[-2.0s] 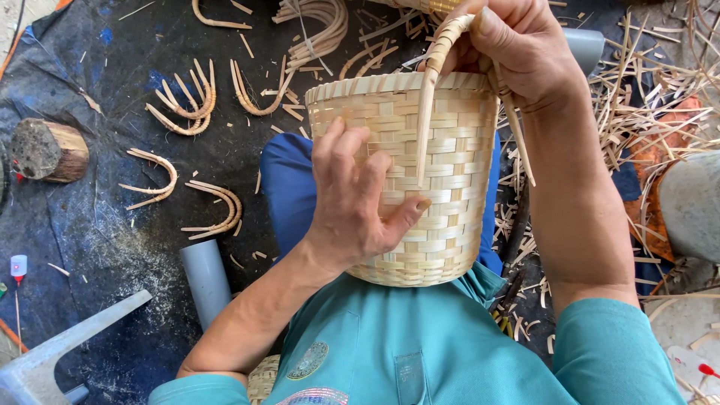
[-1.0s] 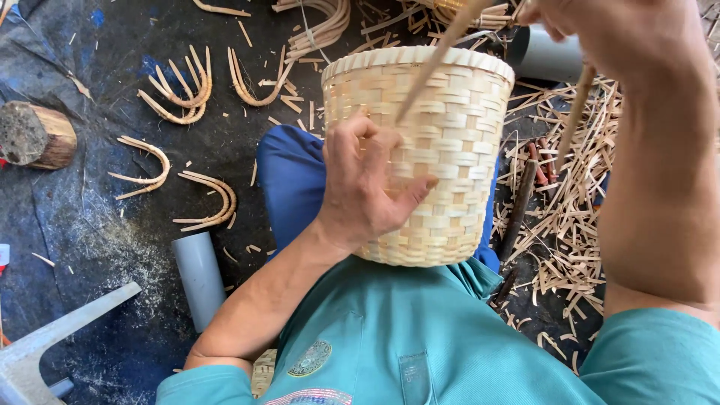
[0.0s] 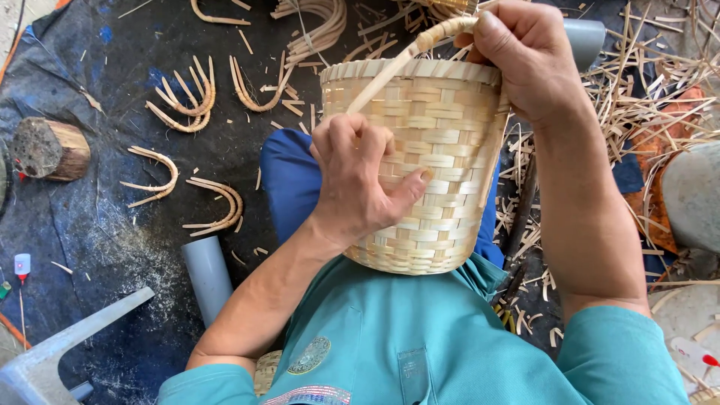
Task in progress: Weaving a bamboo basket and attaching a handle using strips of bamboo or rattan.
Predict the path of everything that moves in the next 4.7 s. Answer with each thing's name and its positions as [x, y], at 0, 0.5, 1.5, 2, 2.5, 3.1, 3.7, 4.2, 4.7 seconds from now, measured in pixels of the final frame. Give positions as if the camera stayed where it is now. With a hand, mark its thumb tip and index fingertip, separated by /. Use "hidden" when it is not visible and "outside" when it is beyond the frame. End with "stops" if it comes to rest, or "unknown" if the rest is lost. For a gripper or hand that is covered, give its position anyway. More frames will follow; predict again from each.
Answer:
woven bamboo basket: [412, 166] [420, 162] [419, 155] [395, 168] [388, 171] [388, 175] [408, 175] [418, 176] [422, 173]
U-shaped rattan handle: [459, 27] [500, 13] [449, 46] [418, 30] [378, 45] [382, 38] [414, 31] [405, 35] [413, 44]
left hand: [429, 179]/[388, 150] [433, 182]/[394, 146] [437, 183]/[396, 146] [380, 61]/[378, 45] [338, 47]/[342, 74] [339, 69]/[348, 86] [371, 59]/[371, 70] [357, 71]/[368, 77] [364, 81]/[371, 79]
right hand: [484, 13]/[467, 38] outside/[544, 21] [471, 43]/[459, 41] [442, 54]/[441, 47] [422, 162]/[391, 60] [433, 130]/[417, 59] [449, 69]/[458, 41] [440, 68]/[457, 34] [451, 79]/[462, 47]

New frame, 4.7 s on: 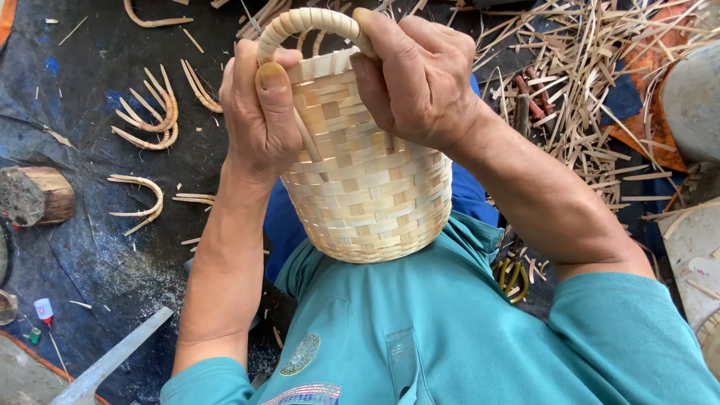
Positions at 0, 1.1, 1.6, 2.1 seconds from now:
woven bamboo basket: [364, 160] [367, 148] stops
U-shaped rattan handle: [315, 20] hidden hidden [376, 44]
left hand: [273, 75]/[291, 68] [361, 203]/[332, 179] [374, 199]/[344, 177] [366, 196]/[325, 162]

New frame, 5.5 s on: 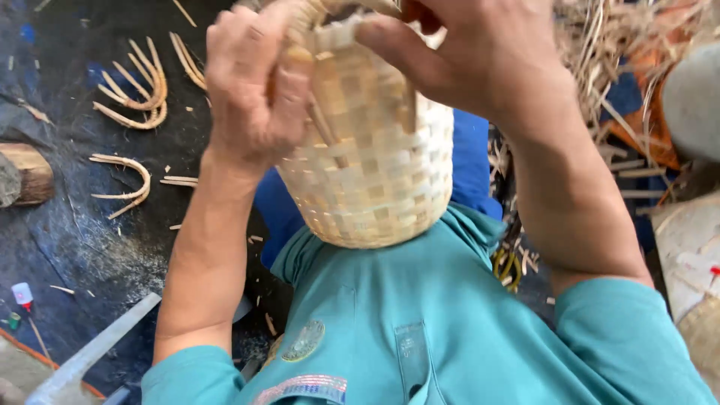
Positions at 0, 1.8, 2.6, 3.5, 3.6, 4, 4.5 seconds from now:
woven bamboo basket: [366, 135] [410, 119] [412, 119] [408, 120] [405, 130] [400, 138] [392, 134]
U-shaped rattan handle: [338, 11] outside outside outside outside outside outside
left hand: [303, 59]/[300, 7] [431, 184]/[412, 138] [437, 184]/[417, 144] [427, 175]/[403, 137] [400, 138]/[367, 94] [322, 2]/[328, 22] [316, 11]/[330, 27]
right hand: [390, 18]/[411, 14] outside outside [399, 13]/[420, 24] [396, 10]/[419, 21] [390, 30]/[415, 38] outside

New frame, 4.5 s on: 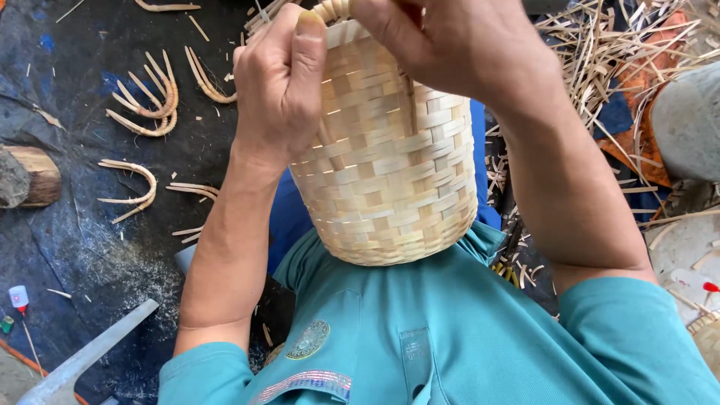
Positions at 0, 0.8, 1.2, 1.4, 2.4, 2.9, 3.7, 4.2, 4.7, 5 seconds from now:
woven bamboo basket: [380, 146] [376, 132] [468, 119] [443, 157] [406, 146] [407, 146] [402, 153] [401, 152] [373, 163] [385, 157]
U-shaped rattan handle: [335, 11] [323, 12] [358, 165] [331, 197] [313, 162] [311, 166] [319, 181] [315, 187] [275, 220] [297, 187]
left hand: [306, 31]/[321, 45] [284, 36]/[297, 43] [339, 192]/[355, 168] [333, 226]/[314, 168] [373, 225]/[349, 213] [373, 233]/[353, 212] [370, 245]/[338, 233] [368, 243]/[343, 225] [336, 274]/[260, 194] [351, 245]/[330, 226]
right hand: [349, 13]/[374, 13] outside [626, 0]/[541, 8] [542, 68]/[486, 59] [449, 37]/[425, 36] [441, 42]/[415, 46] [431, 51]/[408, 60] [442, 56]/[414, 57] [425, 73]/[404, 71] [435, 69]/[428, 58]

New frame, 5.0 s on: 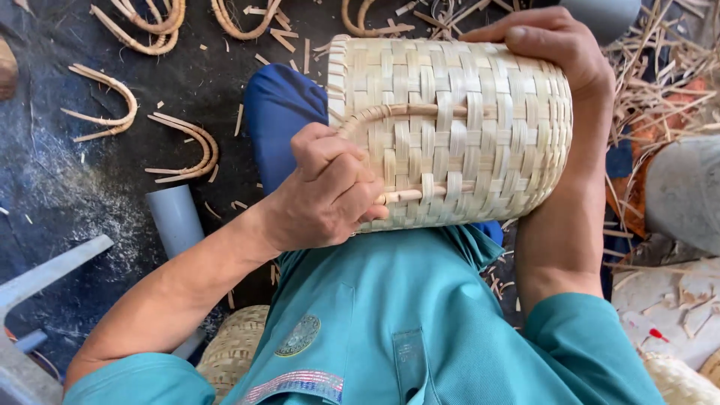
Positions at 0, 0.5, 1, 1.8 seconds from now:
U-shaped rattan handle: [349, 141] [345, 141] [335, 160] [349, 164]
left hand: [392, 215]/[374, 191] [392, 202]/[377, 186] [356, 207]/[299, 115] [318, 111]/[381, 104]
right hand: [522, 55]/[512, 43] [493, 33]/[464, 34] [509, 51]/[472, 35] [510, 61]/[478, 52]

